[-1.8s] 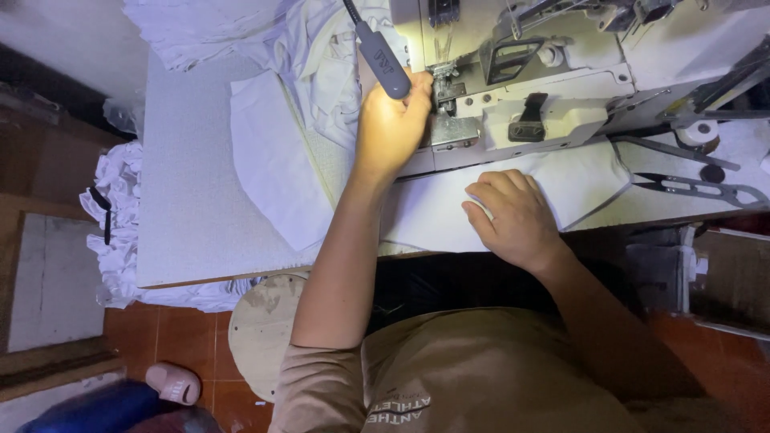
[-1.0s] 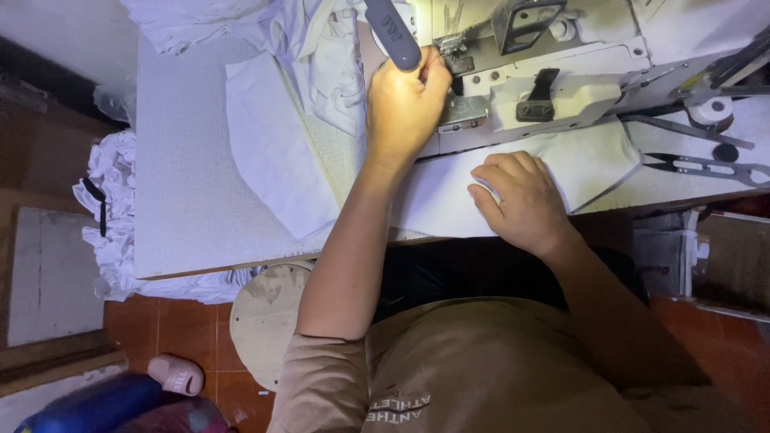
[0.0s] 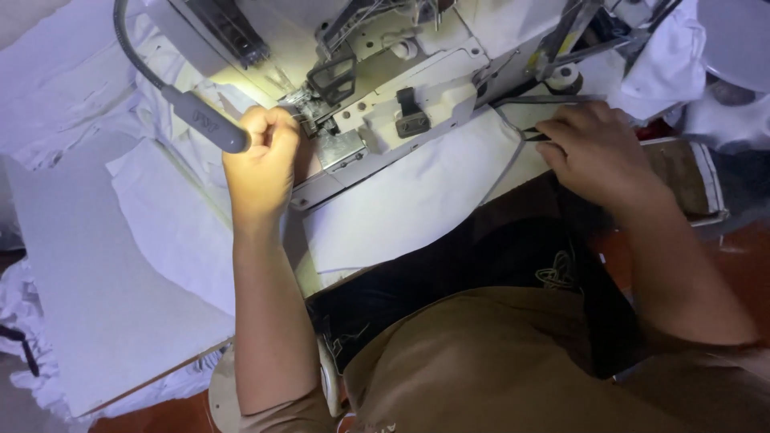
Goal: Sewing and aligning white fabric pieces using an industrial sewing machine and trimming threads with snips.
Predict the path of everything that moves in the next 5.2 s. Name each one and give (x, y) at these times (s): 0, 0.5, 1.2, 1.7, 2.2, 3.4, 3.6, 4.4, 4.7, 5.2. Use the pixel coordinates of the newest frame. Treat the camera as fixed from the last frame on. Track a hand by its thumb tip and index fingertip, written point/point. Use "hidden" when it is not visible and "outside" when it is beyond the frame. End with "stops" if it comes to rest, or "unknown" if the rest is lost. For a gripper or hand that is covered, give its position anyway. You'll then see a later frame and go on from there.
black thread snips: (556, 135) (430, 152) (328, 135) (316, 138) (311, 131) (425, 205) stops
white sewing thread: hidden hidden hidden hidden hidden (319, 188) (337, 190) (350, 249) (346, 219) (356, 206)
left hand: (286, 128)/(293, 130) (280, 121)/(283, 141) (281, 123)/(277, 135) (280, 122)/(277, 135) (280, 123)/(275, 140) (377, 288)/(374, 297) (368, 345)/(367, 347) (381, 303)/(360, 275) (382, 333)/(402, 347) (385, 290)/(394, 294)
right hand: (542, 147)/(540, 125) (438, 144)/(436, 136) (344, 136)/(347, 129) (338, 137)/(346, 139) (336, 130)/(352, 137) (357, 193)/(337, 181) (367, 257)/(349, 257) (402, 374)/(390, 389) (401, 247)/(387, 225) (406, 305)/(393, 301)

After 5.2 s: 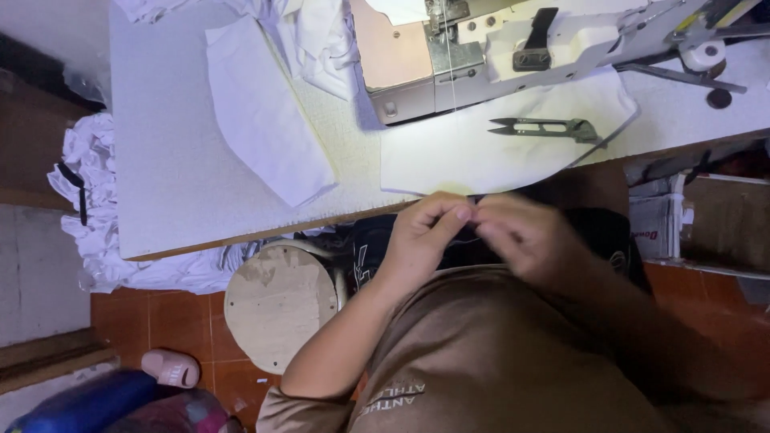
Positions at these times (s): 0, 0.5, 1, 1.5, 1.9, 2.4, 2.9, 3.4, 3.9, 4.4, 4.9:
black thread snips: (546, 127) (532, 127) (498, 207) (478, 207) (524, 146) (575, 122) stops
curved metal tweezers: (681, 76) (681, 76) (681, 76) (681, 76) (681, 76) (681, 76) (681, 76) (654, 77) (523, 145) (489, 147) (481, 157)
white sewing thread: (455, 120) (457, 146) (459, 145) (453, 111) (445, 54) hidden hidden hidden (427, 86) (434, 91) (434, 90)
left hand: (467, 205)/(474, 212) (468, 239)/(478, 243) (470, 240)/(480, 247) (479, 234)/(486, 240) (456, 230)/(469, 197) (472, 259)/(457, 258) (475, 129)/(475, 129) (439, 139)/(432, 163) (425, 134)/(428, 163) (429, 142)/(433, 169) (431, 143)/(437, 169)
right hand: (484, 226)/(468, 220) (560, 134)/(560, 140) (506, 220)/(500, 196) (484, 205)/(484, 195) (527, 165)/(524, 122) (457, 32)/(470, 55) (502, 136)/(510, 148) (673, 82)/(676, 80) (506, 169)/(505, 135) (462, 148)/(460, 162) (455, 155)/(447, 163)

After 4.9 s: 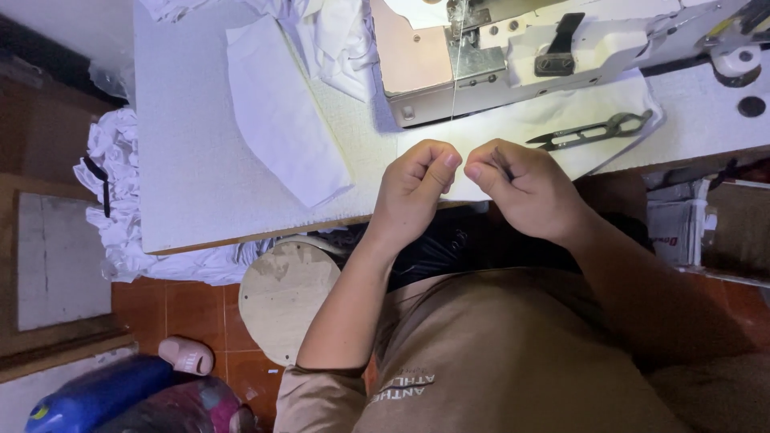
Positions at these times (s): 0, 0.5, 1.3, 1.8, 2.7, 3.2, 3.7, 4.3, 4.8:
curved metal tweezers: (502, 164) (486, 132) (482, 133) (515, 105) (515, 48) (517, 45) stops
white sewing thread: (455, 94) (455, 81) (454, 75) (461, 63) (474, 63) (475, 64) (462, 42) stops
left hand: (452, 150)/(457, 176) (441, 125)/(448, 142) (455, 118)/(460, 131) (410, 69)/(404, 53) (437, 30)/(444, 26) (439, 43)/(441, 31) (477, 40)/(446, 25) stops
right hand: (475, 162)/(467, 170) (498, 138)/(486, 150) (495, 140)/(484, 144) (527, 114)/(515, 124) (506, 41)/(493, 56) (515, 36)/(508, 66) (504, 33)/(493, 47) stops

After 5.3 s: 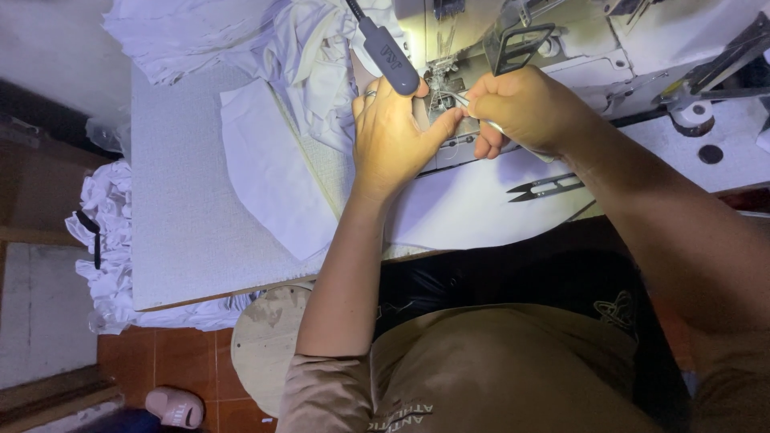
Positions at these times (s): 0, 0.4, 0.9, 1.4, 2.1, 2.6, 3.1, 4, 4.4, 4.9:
curved metal tweezers: (484, 115) (480, 119) (476, 123) (468, 83) hidden hidden hidden (628, 120) (697, 124) (623, 158)
white sewing thread: (439, 101) (434, 105) (448, 121) (448, 120) hidden hidden hidden hidden hidden hidden
bunch of sewn white fabric: (316, 70) (316, 70) (316, 70) (316, 70) (316, 70) (316, 70) (309, 31) (316, 44) (317, 35) (304, 11)
left hand: (458, 116)/(420, 98) (457, 113)/(420, 99) (432, 107)/(422, 109) (421, 98)/(422, 101) (416, 100)/(416, 112) (416, 89)/(424, 89) (388, 24)/outside (370, 12)/(387, 15) (404, 38)/(406, 32) outside
right hand: (475, 108)/(466, 120) (473, 107)/(468, 122) (469, 110)/(462, 125) (529, 88)/(524, 94) (529, 73)/(517, 71) outside/(554, 7) unknown

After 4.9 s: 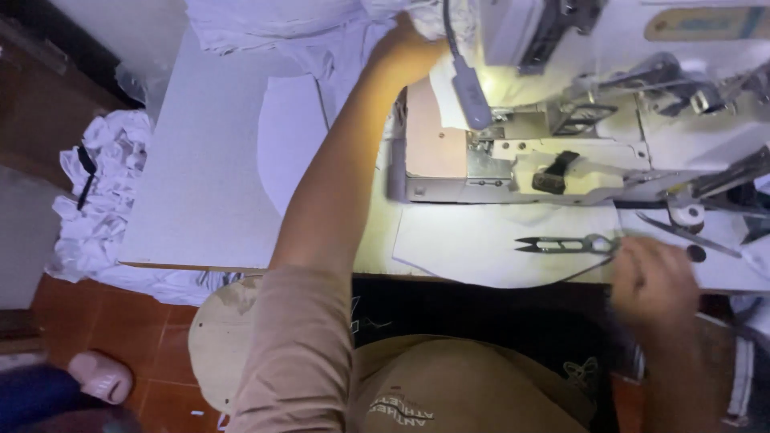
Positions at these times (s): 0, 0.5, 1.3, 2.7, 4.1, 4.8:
black thread snips: (568, 245) (562, 246) (658, 225) (663, 243) stops
bunch of sewn white fabric: (385, 24) (430, 20) (367, 106) stops
left hand: (446, 18)/(399, 3) (451, 34)/(438, 16) (333, 243)/(339, 234) (371, 229)/(376, 226) (381, 238)/(382, 241) (410, 202)/(414, 208)
right hand: (628, 256)/(624, 242) (536, 256)/(533, 239) (639, 222)/(637, 234) (408, 240)/(406, 241) (437, 226)/(435, 221) (478, 241)/(481, 239)

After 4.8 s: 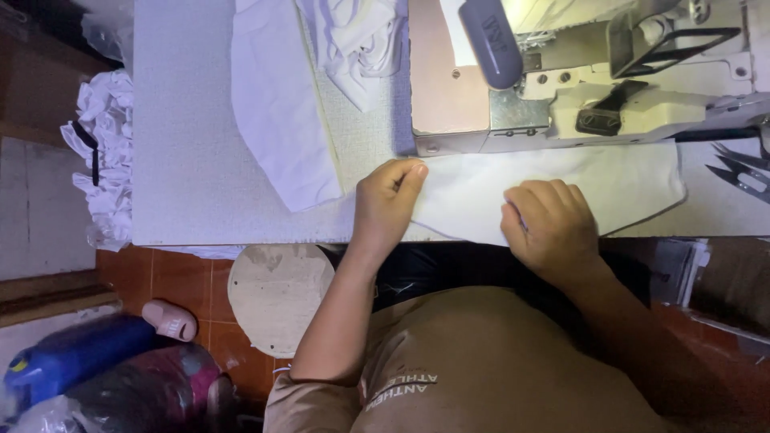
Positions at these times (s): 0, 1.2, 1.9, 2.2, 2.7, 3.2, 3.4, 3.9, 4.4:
white fabric sleeve piece: (541, 186) (542, 188) (523, 190) (523, 184) (517, 189) (516, 181) (426, 204) (487, 189) (497, 187)
left hand: (421, 167)/(428, 172) (414, 155)/(421, 158) (431, 206)/(428, 204) (426, 199)/(423, 202) (423, 194)/(422, 198) (413, 187)/(418, 194) (389, 119)/(387, 127) (516, 122)/(514, 106) (571, 154)/(530, 91)
right hand: (506, 205)/(510, 202) (706, 164)/(701, 163) (548, 208)/(548, 208) (544, 201)/(547, 201) (545, 191)/(547, 193) (537, 193)/(538, 200) (489, 224)/(474, 214) (512, 226)/(503, 235) (517, 221)/(504, 228)

